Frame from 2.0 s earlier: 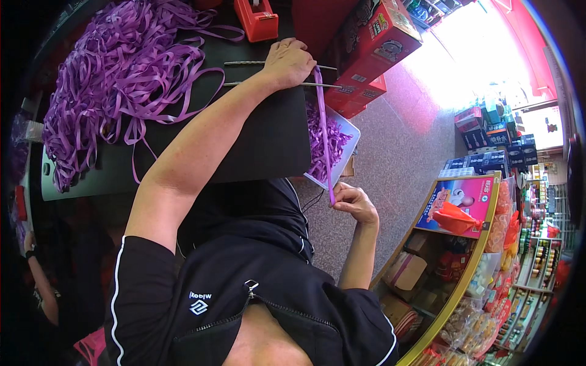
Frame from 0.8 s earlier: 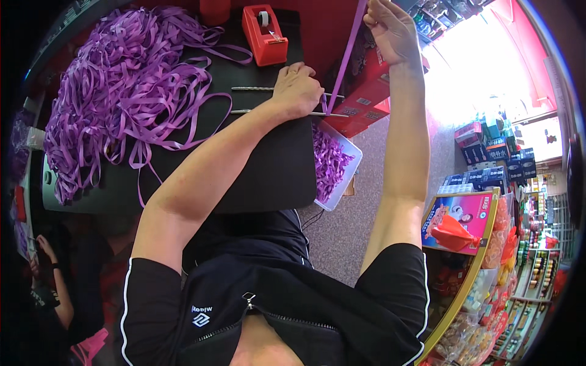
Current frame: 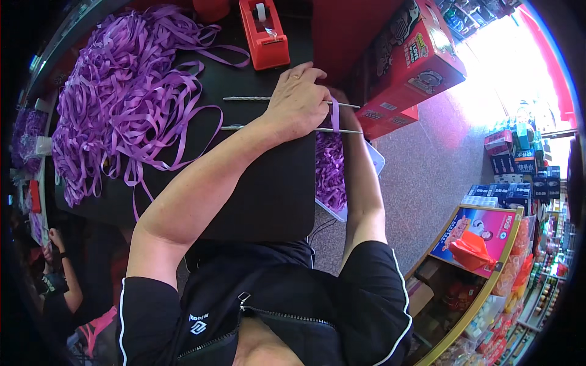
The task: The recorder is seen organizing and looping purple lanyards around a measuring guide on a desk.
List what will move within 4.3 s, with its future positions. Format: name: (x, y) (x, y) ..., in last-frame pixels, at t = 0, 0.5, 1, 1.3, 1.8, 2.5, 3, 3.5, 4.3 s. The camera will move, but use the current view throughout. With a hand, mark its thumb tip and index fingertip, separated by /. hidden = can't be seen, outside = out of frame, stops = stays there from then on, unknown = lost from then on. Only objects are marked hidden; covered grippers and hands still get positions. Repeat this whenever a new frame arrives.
purple lanyard: (335, 116) (332, 142) (347, 146) (343, 125) (343, 152) (341, 146) (344, 94) (350, 108) (336, 158)
left hand: (320, 104)/(326, 99) (325, 102)/(336, 96) stops
right hand: (318, 95)/(309, 93) (327, 198)/(324, 191) (376, 218)/(361, 195) (402, 144)/(379, 129) (342, 217)/(345, 208) (368, 182)/(365, 167) (354, 61)/(344, 57) (391, 74)/(369, 63) (332, 224)/(335, 207)

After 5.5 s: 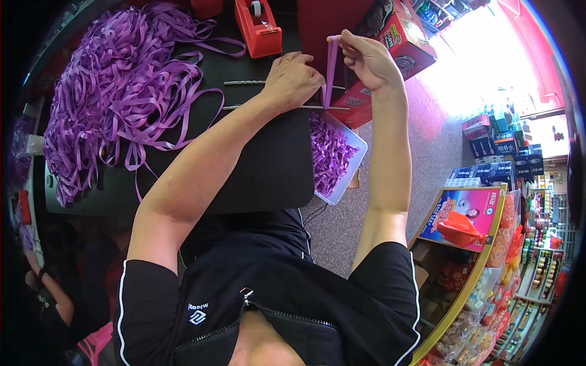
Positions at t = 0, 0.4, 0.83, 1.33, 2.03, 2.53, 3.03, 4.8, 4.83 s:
purple lanyard: (329, 81) (324, 81) (322, 87) (323, 96) (322, 102) (324, 99) (323, 95) hidden hidden
left hand: (319, 86)/(317, 80) (314, 78)/(320, 71) (315, 81)/(323, 78) (315, 79)/(319, 80) (310, 78)/(319, 73) (316, 76)/(325, 68) (312, 65)/(326, 80) (319, 69)/(347, 71) (319, 69)/(347, 72)
right hand: (348, 33)/(335, 38) (329, 43)/(318, 48) (327, 49)/(315, 56) (321, 70)/(313, 75) (326, 127)/(322, 120) (341, 101)/(326, 115) (353, 93)/(328, 113) (289, 30)/(291, 37) (289, 31)/(290, 38)

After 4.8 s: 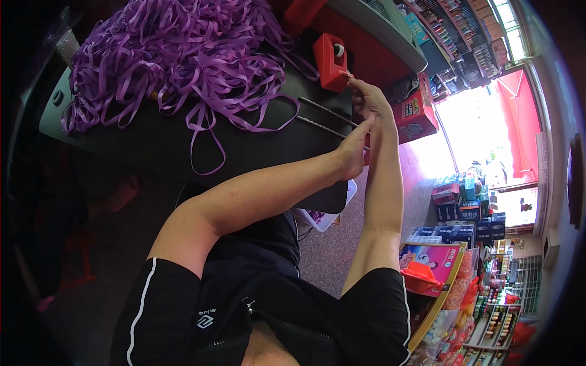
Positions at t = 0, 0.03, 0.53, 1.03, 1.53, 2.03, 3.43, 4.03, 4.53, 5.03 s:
small piece of clear tape: (349, 75) (348, 75) (347, 73) (348, 76) (383, 138) (383, 140) (389, 160) (389, 151) (378, 147) (382, 152)
left hand: (371, 118)/(384, 125) (370, 118)/(384, 126) (370, 116)/(389, 124) (367, 111)/(385, 120) (377, 127)/(378, 133) (382, 138)/(382, 138) (381, 134)/(380, 135) (384, 150)/(387, 148) (381, 146)/(381, 145) (380, 147)/(378, 145)
right hand: (352, 79)/(350, 85) (351, 79)/(350, 85) (350, 79)/(348, 83) (350, 83)/(348, 88) (389, 140)/(383, 141) (386, 144)/(380, 143) (387, 173)/(392, 160) (405, 167)/(387, 151) (385, 162)/(379, 149) (398, 151)/(390, 145)

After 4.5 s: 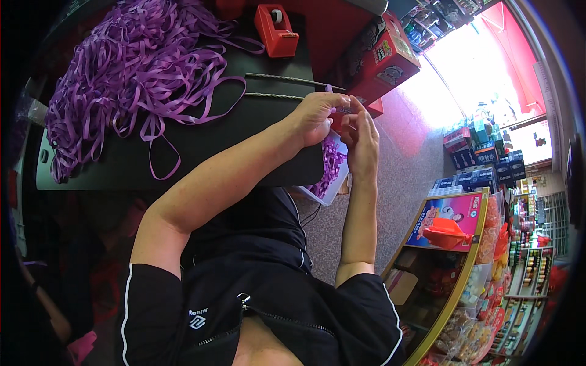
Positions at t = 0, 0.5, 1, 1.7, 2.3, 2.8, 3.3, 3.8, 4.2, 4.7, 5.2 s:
small piece of clear tape: (348, 100) (355, 103) (349, 100) (332, 97) (328, 98) hidden hidden hidden hidden hidden hidden
left hand: (348, 97)/(352, 97) (348, 99)/(349, 98) (349, 97)/(353, 97) (322, 69)/(335, 82) (321, 68)/(335, 81) (319, 68)/(332, 81) (314, 68)/(330, 83) unknown
right hand: (361, 113)/(352, 102) (374, 99)/(364, 94) (357, 101)/(352, 103) (337, 95)/(333, 99) (330, 99)/(335, 99) (333, 103)/(323, 100) (326, 103)/(313, 94) (331, 100)/(316, 95) (327, 104)/(314, 95) (327, 101)/(319, 97) (346, 91)/(339, 97)

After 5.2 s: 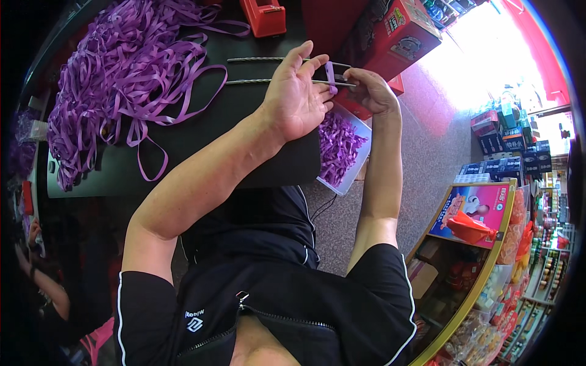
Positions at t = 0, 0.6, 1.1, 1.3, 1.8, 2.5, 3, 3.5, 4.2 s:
left hand: (305, 43)/(333, 61) (307, 44)/(335, 77) (300, 42)/(323, 67) unknown
right hand: (353, 68)/(346, 75) (349, 74)/(343, 77) (323, 80)/(319, 76) (322, 76)/(317, 73) (344, 72)/(351, 74) (334, 70)/(340, 72) (342, 72)/(347, 76) (334, 72)/(339, 82) (329, 65)/(328, 66)

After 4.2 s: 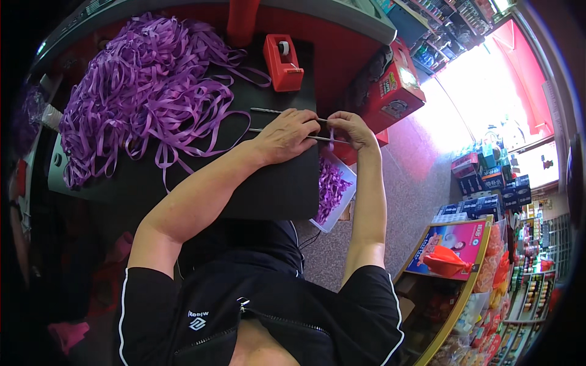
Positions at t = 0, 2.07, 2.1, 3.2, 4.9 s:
left hand: (312, 143)/(317, 131) (313, 142)/(318, 130) (313, 142)/(317, 130) (314, 143)/(318, 130) (229, 229)/(225, 215)
right hand: (330, 121)/(328, 120) (341, 139)/(336, 142) (337, 140)/(334, 144) (351, 124)/(345, 128) (246, 146)/(238, 138)

